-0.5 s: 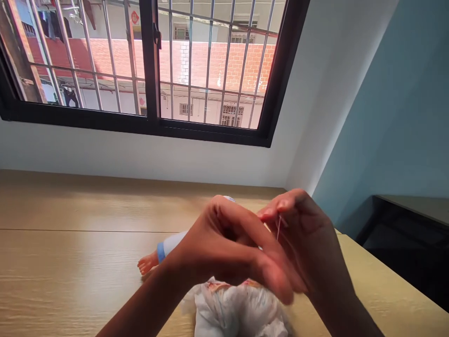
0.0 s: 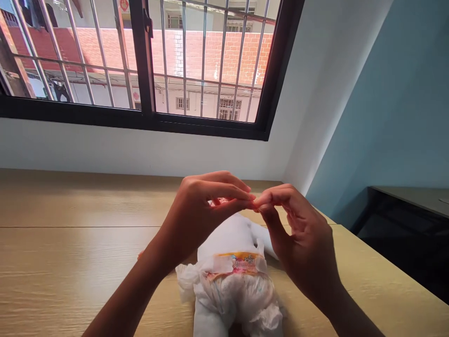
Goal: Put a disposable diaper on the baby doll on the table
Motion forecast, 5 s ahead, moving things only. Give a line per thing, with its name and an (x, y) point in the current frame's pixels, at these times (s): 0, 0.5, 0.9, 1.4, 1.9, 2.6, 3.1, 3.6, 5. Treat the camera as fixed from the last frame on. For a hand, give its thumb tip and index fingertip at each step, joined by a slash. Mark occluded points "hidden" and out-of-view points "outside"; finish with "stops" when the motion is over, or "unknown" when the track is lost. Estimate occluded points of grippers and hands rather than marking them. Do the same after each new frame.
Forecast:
white disposable diaper: (235, 284) (235, 284) (235, 284) (236, 288) (236, 284) (235, 284) (224, 291) (223, 281) (249, 273)
left hand: (252, 203)/(258, 211) (262, 196)/(263, 195) (235, 234)/(232, 239) (253, 268)/(237, 263) (244, 270)/(236, 262) (245, 269)/(236, 263) (239, 265)/(229, 263) (225, 263)/(221, 256) (234, 260)/(222, 273)
right hand: (250, 199)/(252, 201) (254, 193)/(255, 204) (256, 256)/(258, 264) (252, 273)/(251, 261) (263, 254)/(263, 248) (270, 253)/(283, 257) (247, 275)/(248, 286) (248, 269)/(244, 264) (259, 248)/(260, 251)

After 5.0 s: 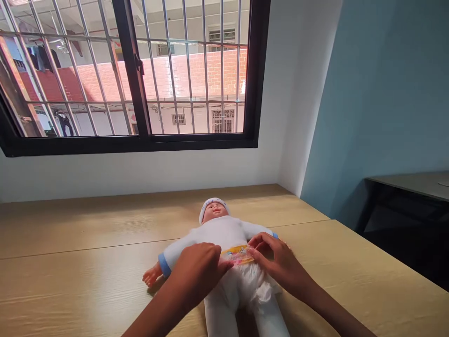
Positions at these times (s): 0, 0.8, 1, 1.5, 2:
white disposable diaper: (241, 272) (239, 274) (237, 272) (245, 275) (225, 289)
left hand: (226, 261)/(217, 274) (225, 258)/(219, 262) (226, 259)/(218, 262) (231, 288)/(236, 283) unknown
right hand: (248, 249)/(251, 251) (247, 259)/(246, 259) (239, 238)/(240, 242) (196, 236)/(202, 238) (193, 251)/(186, 242)

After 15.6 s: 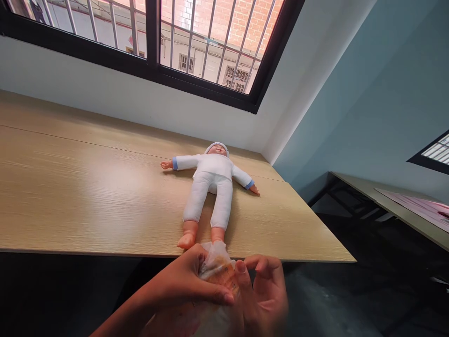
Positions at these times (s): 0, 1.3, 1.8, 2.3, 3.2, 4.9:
white disposable diaper: (215, 290) (216, 293) (215, 293) (214, 294) (214, 294) (314, 189)
left hand: (238, 301)/(219, 285) (230, 267)/(221, 256) unknown
right hand: (242, 261)/(254, 275) (243, 265)/(246, 263) (250, 281)/(257, 279) (239, 273)/(247, 268) (239, 279)/(240, 274) (363, 139)/(363, 147)

